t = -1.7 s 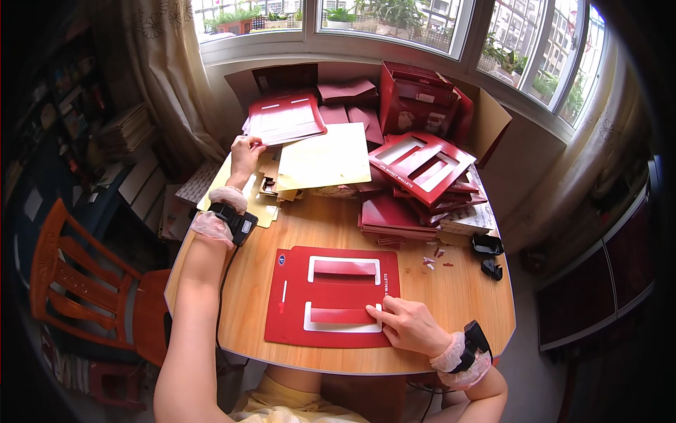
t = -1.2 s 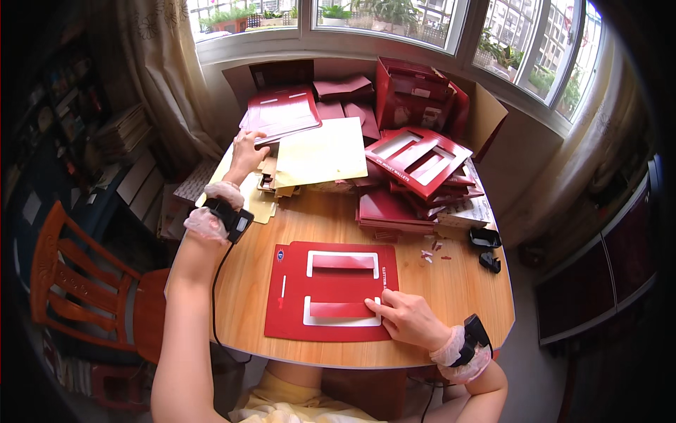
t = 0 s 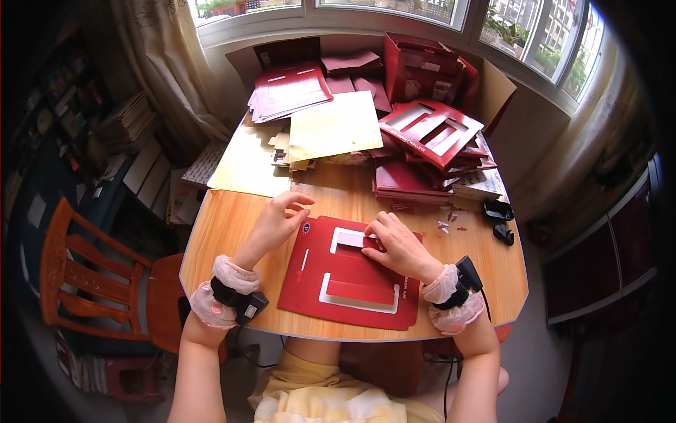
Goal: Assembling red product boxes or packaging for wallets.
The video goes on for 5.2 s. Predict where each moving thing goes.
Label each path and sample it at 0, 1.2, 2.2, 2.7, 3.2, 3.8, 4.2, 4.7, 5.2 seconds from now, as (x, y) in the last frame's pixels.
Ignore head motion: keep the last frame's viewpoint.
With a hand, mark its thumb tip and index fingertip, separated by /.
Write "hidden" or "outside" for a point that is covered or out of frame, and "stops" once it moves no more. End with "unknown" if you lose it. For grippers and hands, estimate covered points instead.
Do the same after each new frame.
red wallet box with two windows: (354, 273) (357, 280) (355, 280) (347, 273) (351, 257) (349, 261) (346, 201) (365, 185) (367, 182)
left hand: (308, 212)/(311, 205) (339, 261)/(347, 246) (337, 270)/(356, 262) (306, 221)/(304, 223) (306, 221)/(299, 221) (311, 247)/(306, 237) (291, 202)/(295, 195) (313, 233)/(307, 208) (320, 233)/(318, 214)
right hand: (366, 251)/(369, 236) (394, 250)/(400, 231) (378, 270)/(379, 265) (377, 259)/(379, 257) (379, 252)/(383, 249) (378, 248)/(382, 246) (422, 198)/(428, 190) (418, 204)/(412, 194) (421, 200)/(429, 187)

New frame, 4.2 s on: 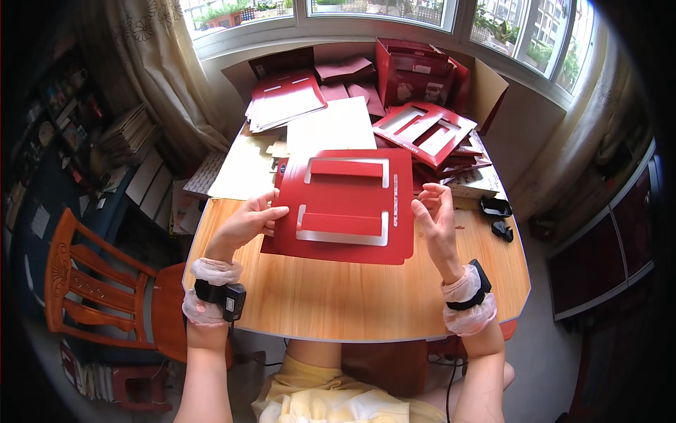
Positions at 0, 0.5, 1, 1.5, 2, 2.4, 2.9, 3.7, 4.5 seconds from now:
red wallet box with two windows: (340, 204) (359, 187) (361, 184) (374, 198) (374, 196) (378, 196) (379, 204) (382, 208) (365, 220)
left hand: (288, 208)/(292, 201) (310, 237)/(303, 213) (317, 237)/(315, 218) (331, 256)/(333, 240) (331, 251)/(332, 234) (336, 254)/(338, 236) (337, 258)/(341, 239) (344, 258)/(343, 238) (340, 266)/(341, 252)
right hand: (416, 198)/(422, 190) (413, 205)/(406, 195) (415, 200)/(423, 188) (360, 263)/(367, 239) (367, 254)/(377, 244) (358, 255)/(353, 230) (358, 261)/(363, 243) (356, 262)/(357, 248) (351, 266)/(354, 252)

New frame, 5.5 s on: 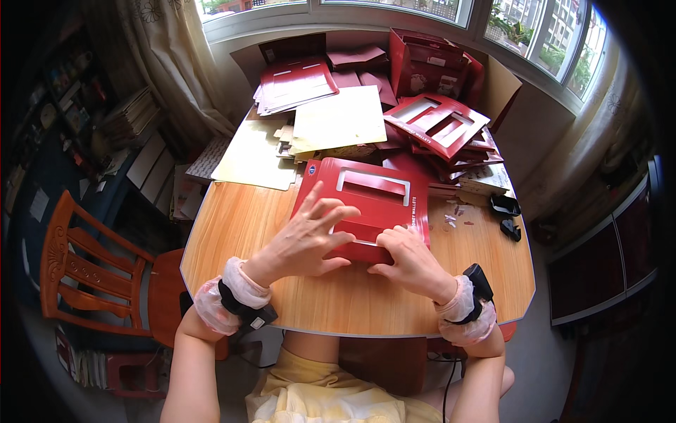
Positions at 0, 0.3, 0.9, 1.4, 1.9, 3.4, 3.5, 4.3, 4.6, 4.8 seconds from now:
red wallet box with two windows: (365, 209) (361, 213) (360, 213) (357, 212) (355, 218) (339, 204) (339, 204) (331, 201) stops
left hand: (345, 261)/(352, 241) (352, 266)/(357, 249) (350, 268)/(353, 255) (353, 267)/(361, 249) (350, 273)/(358, 256) (356, 252)/(353, 231) (356, 252)/(353, 231) (350, 241)/(351, 231) (354, 248)/(355, 240) (350, 249)/(352, 243)
right hand: (373, 271)/(378, 249) (367, 274)/(373, 251) (369, 272)/(372, 258) (368, 276)/(372, 257) (372, 279)/(381, 262) (377, 245)/(375, 226) (377, 245)/(376, 227) (392, 230)/(405, 213) (371, 250)/(371, 235) (375, 250)/(373, 240)

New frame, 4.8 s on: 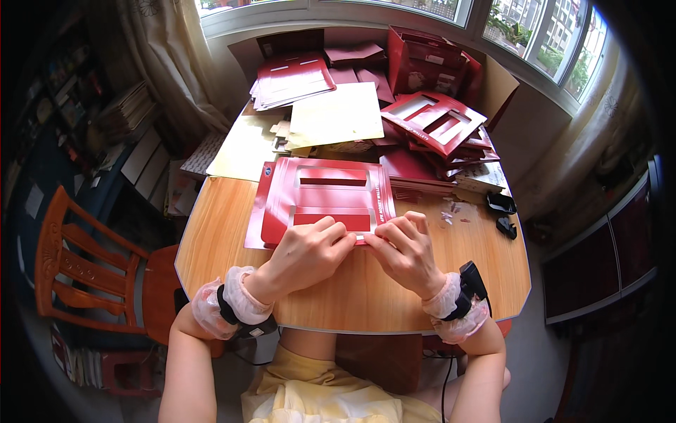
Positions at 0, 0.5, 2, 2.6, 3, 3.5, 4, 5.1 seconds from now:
red wallet box with two windows: (327, 201) (329, 209) (345, 205) (357, 202) (356, 205) (346, 212) (365, 248) (336, 287)
left hand: (347, 245)/(350, 239) (353, 251)/(351, 244) (334, 241)/(333, 239) (296, 214)/(296, 210) (311, 234)/(323, 203) (323, 238)/(338, 229) (311, 259)/(332, 253) (310, 257)/(322, 250)
right hand: (372, 246)/(371, 236) (370, 247)/(370, 241) (388, 245)/(383, 239) (408, 235)/(404, 226) (394, 236)/(395, 231) (386, 236)/(393, 225) (403, 213)/(399, 204) (381, 251)/(377, 241)

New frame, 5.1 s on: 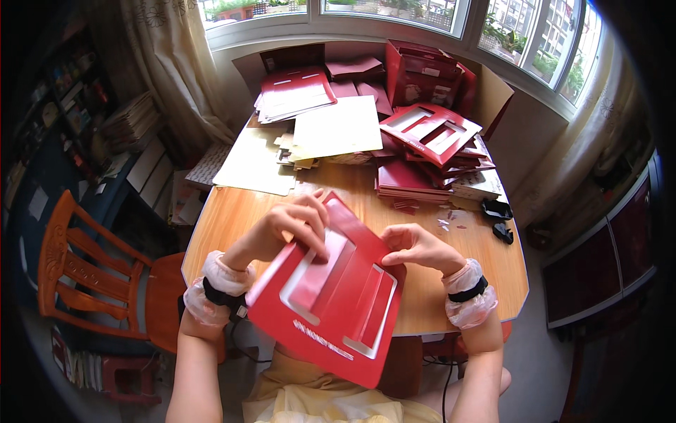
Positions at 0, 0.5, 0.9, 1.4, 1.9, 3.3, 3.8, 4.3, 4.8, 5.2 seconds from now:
red wallet box with two windows: (334, 291) (356, 177) (352, 177) (351, 165) (346, 174) (362, 217) (366, 225) (367, 226) (364, 237) (357, 233)
left hand: (309, 262)/(320, 255) (277, 176)/(293, 167) (306, 214)/(293, 160) (306, 216)/(294, 161) (307, 223)/(307, 208) (321, 249)/(326, 240) (325, 253)/(330, 246) (326, 250)/(329, 246) (326, 254)/(330, 250) (323, 252)/(328, 241)
right hand: (376, 257)/(371, 247) (419, 198)/(410, 191) (413, 198)/(405, 192) (408, 203)/(400, 188) (411, 198)/(409, 193) (344, 261)/(349, 246) (340, 264)/(346, 253) (339, 260)/(343, 244) (334, 267)/(335, 248) (352, 275)/(351, 247)

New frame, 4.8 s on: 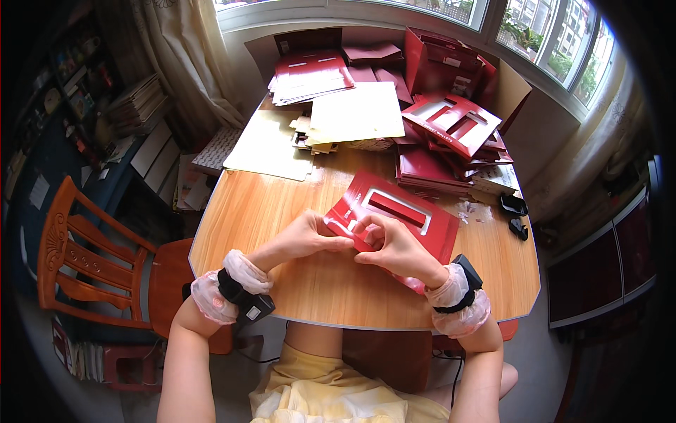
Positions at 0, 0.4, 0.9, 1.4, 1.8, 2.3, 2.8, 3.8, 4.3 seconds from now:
red wallet box with two windows: (391, 227) (384, 223) (385, 226) (387, 226) (388, 226) (374, 229) (371, 236) (364, 234) (360, 227)
left hand: (351, 244)/(354, 239) (348, 241)/(352, 230) (348, 235)/(349, 235) (349, 234)/(344, 230) (343, 232)/(336, 210) (347, 275)/(346, 260) (355, 286)/(349, 265) (359, 284)/(352, 269) (359, 269)/(351, 266)
right hand: (359, 258)/(359, 237) (376, 266)/(377, 237) (376, 265)/(380, 241) (374, 269)/(377, 245) (375, 271)/(377, 245) (381, 278)/(374, 253) (384, 283)/(368, 263) (425, 273)/(428, 235) (401, 269)/(390, 257)

